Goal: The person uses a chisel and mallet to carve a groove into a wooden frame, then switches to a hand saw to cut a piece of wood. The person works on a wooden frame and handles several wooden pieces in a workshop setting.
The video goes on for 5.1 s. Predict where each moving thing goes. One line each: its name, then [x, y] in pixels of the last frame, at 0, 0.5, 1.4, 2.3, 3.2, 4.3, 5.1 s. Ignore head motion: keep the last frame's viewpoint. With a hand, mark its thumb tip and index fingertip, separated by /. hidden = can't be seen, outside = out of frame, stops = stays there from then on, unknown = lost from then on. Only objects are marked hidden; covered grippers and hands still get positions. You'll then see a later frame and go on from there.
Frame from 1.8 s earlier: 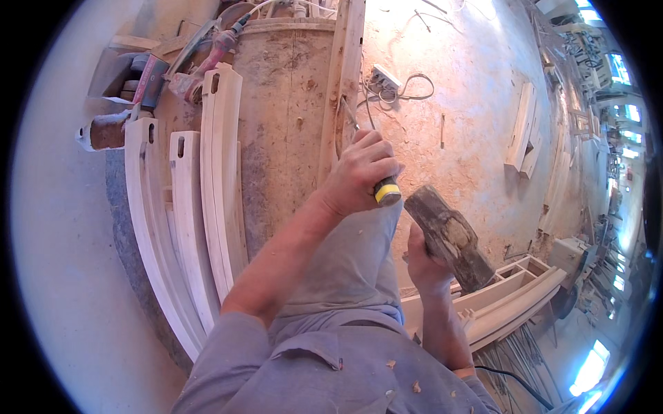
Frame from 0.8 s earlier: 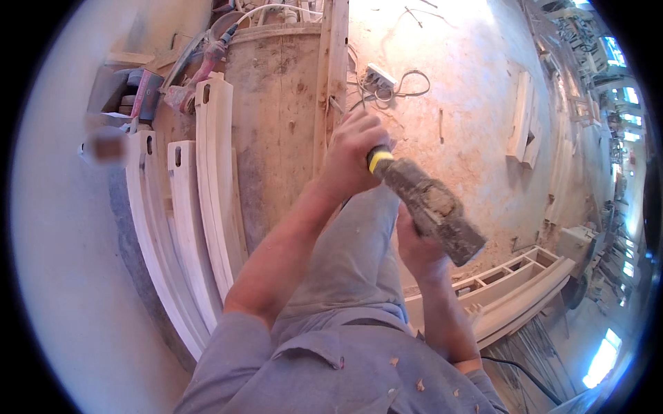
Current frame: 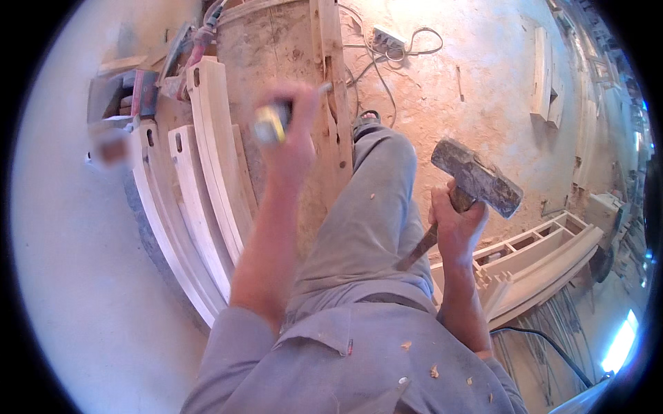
chisel with yellow and black handle: [287, 112] [286, 111] [320, 70] [353, 86] [298, 91] [401, 130] [399, 137]
heavy metal mallet with wooden handle: [467, 189] [456, 180] [456, 169] [518, 194] [476, 192] [544, 232] [558, 246]
left hand: [314, 93]/[308, 102] [282, 107]/[270, 80] [349, 52]/[332, 42] [394, 91]/[379, 88] [329, 59]/[312, 68] [427, 129]/[417, 129] [427, 132]/[418, 136]
right hand: [441, 190]/[449, 188] [432, 181]/[439, 182] [430, 174]/[438, 169] [481, 185]/[494, 180] [451, 200]/[460, 197] [507, 217]/[524, 212] [518, 222]/[542, 212]

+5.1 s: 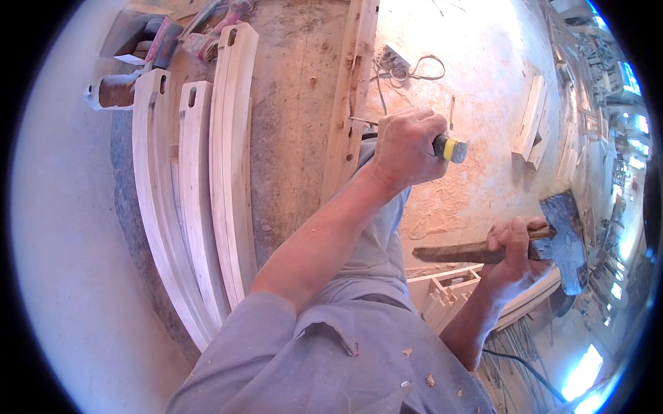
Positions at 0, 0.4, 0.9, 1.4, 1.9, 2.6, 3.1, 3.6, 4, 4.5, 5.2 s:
chisel with yellow and black handle: [416, 139] [404, 155] [398, 142] [358, 82] [402, 167] [404, 165] [403, 163] [399, 163] [380, 176] [389, 169] [389, 168]
heavy metal mallet with wooden handle: [543, 245] [485, 210] [544, 265] [473, 220] [483, 230] [487, 232] [501, 237] [474, 254] [467, 243] [475, 238] [481, 253]
left hand: [441, 140]/[434, 141] [432, 165]/[417, 158] [422, 150]/[409, 148] [394, 75]/[384, 83] [424, 179]/[424, 172] [422, 184]/[425, 173] [425, 182]/[424, 171] [421, 183]/[421, 172] [397, 206]/[392, 191] [404, 195]/[404, 184] [407, 193]/[407, 182]
right hand: [510, 224]/[530, 218] [459, 207]/[466, 209] [508, 232]/[520, 231] [451, 227]/[456, 225] [457, 236]/[465, 232] [459, 234]/[464, 232] [463, 236]/[479, 228] [450, 231]/[453, 230] [441, 237]/[442, 239] [445, 234]/[451, 236] [453, 239]/[462, 238]

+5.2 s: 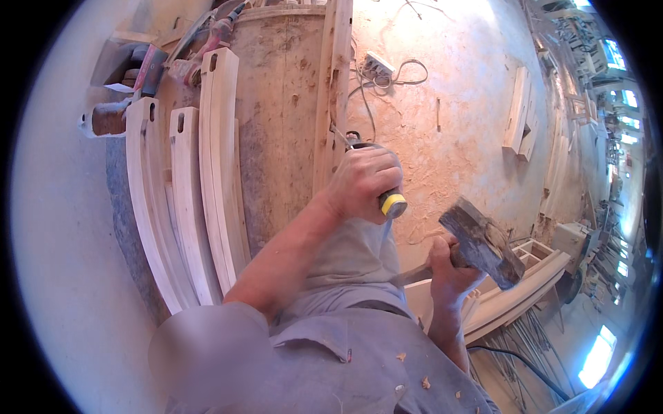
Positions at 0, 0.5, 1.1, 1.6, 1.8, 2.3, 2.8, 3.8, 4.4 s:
chisel with yellow and black handle: [371, 176] [357, 197] [280, 102] [310, 91] [330, 75] [371, 113] [367, 91] [370, 94] [301, 89]
heavy metal mallet with wooden handle: [472, 249] [435, 239] [442, 221] [424, 207] [424, 203] [572, 211] [464, 185] [549, 170] [438, 178]
left hand: [391, 199]/[389, 188] [375, 224]/[374, 218] [283, 69]/[283, 76] [325, 56]/[319, 65] [370, 65]/[360, 72] [406, 114]/[390, 122] [400, 100]/[389, 104] [405, 95]/[391, 100] [327, 57]/[311, 69]
right hand: [443, 238]/[452, 237] [409, 234]/[413, 230] [417, 225]/[423, 224] [402, 217]/[408, 214] [403, 213]/[409, 211] [618, 202]/[614, 210] [443, 193]/[450, 190] [502, 160]/[514, 154] [420, 193]/[428, 186]

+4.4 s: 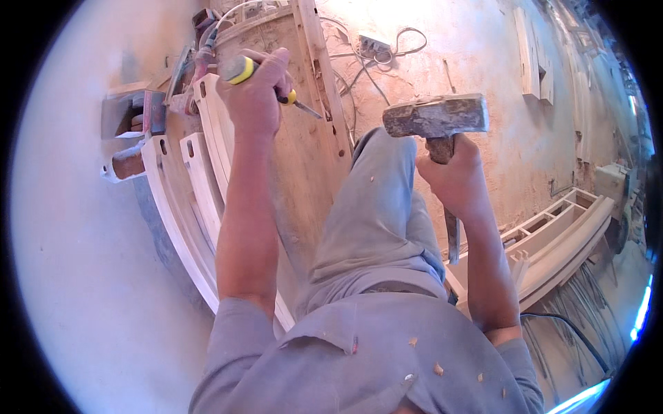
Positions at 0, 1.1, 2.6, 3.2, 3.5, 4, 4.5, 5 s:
chisel with yellow and black handle: [268, 88] [301, 80] [246, 27] [266, 16] [278, 7] outside [287, 19] [254, 30]
heavy metal mallet with wooden handle: [438, 134] [391, 39] [391, 156] [393, 160] [393, 160] [407, 126] [366, 33] [425, 106]
left hand: [281, 52]/[270, 68] [331, 65]/[323, 78] [242, 1]/[231, 1] outside outside outside [312, 5]/[304, 13] outside/[252, 13]
right hand: [422, 153]/[431, 145] [398, 81]/[402, 63] [387, 181]/[386, 164] [389, 181]/[385, 172] [389, 181]/[385, 172] [401, 141]/[406, 132] [389, 58]/[394, 53] [408, 126]/[414, 118]

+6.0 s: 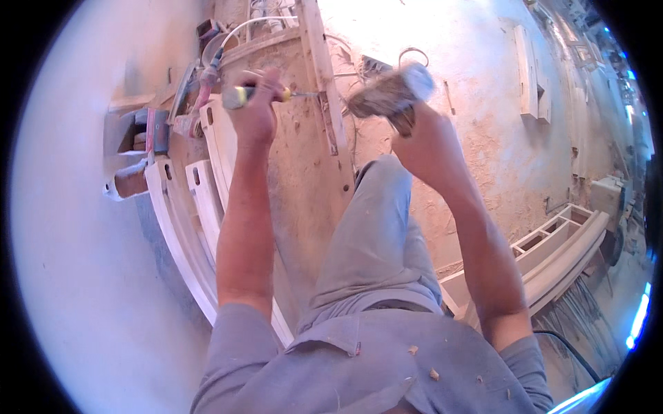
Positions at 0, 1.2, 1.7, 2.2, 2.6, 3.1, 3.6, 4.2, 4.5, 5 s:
chisel with yellow and black handle: [266, 95] [353, 185] [348, 182] [336, 173] [349, 186] [352, 180] [346, 179] [348, 176] stops
heavy metal mallet with wooden handle: [395, 102] [457, 278] [390, 257] [385, 233] [385, 273] [390, 286] [400, 238] [385, 275] [388, 274] [376, 280]
left hand: [276, 66]/[267, 80] [381, 211]/[374, 207] [364, 215]/[367, 208] [349, 204]/[350, 199] [365, 219]/[360, 212] [370, 212]/[363, 208] [363, 213]/[358, 207] stops
right hand: [404, 133]/[407, 118] [423, 244]/[433, 241] [390, 250]/[402, 250] [393, 235]/[400, 237] [387, 264]/[399, 265] [391, 258]/[405, 258] [406, 239]/[413, 239] [395, 250]/[399, 250] [399, 252]/[404, 251] [387, 263]/[395, 263]

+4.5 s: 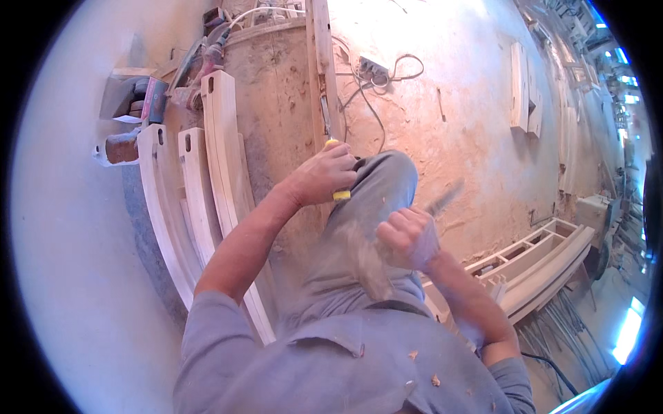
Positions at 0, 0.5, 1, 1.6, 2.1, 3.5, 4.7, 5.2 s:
chisel with yellow and black handle: [334, 151] [337, 151] [335, 135] [336, 152] [334, 151] [326, 123] [333, 167] [333, 169]
heavy metal mallet with wooden handle: [374, 257] [361, 260] [377, 228] [386, 251] [379, 252] [361, 211] [366, 255] [368, 266]
left hand: [344, 188]/[345, 182] [348, 190]/[345, 182] [349, 176]/[347, 170] [350, 194]/[345, 186] [349, 193]/[342, 185] [338, 160]/[335, 152] [347, 204]/[349, 195] [345, 205]/[345, 198]
right hand: [386, 235]/[390, 233] [373, 243]/[381, 242] [384, 217]/[395, 219] [385, 238]/[400, 241] [377, 239]/[393, 243] [374, 205]/[378, 202] [371, 249]/[383, 247] [375, 248]/[384, 248]

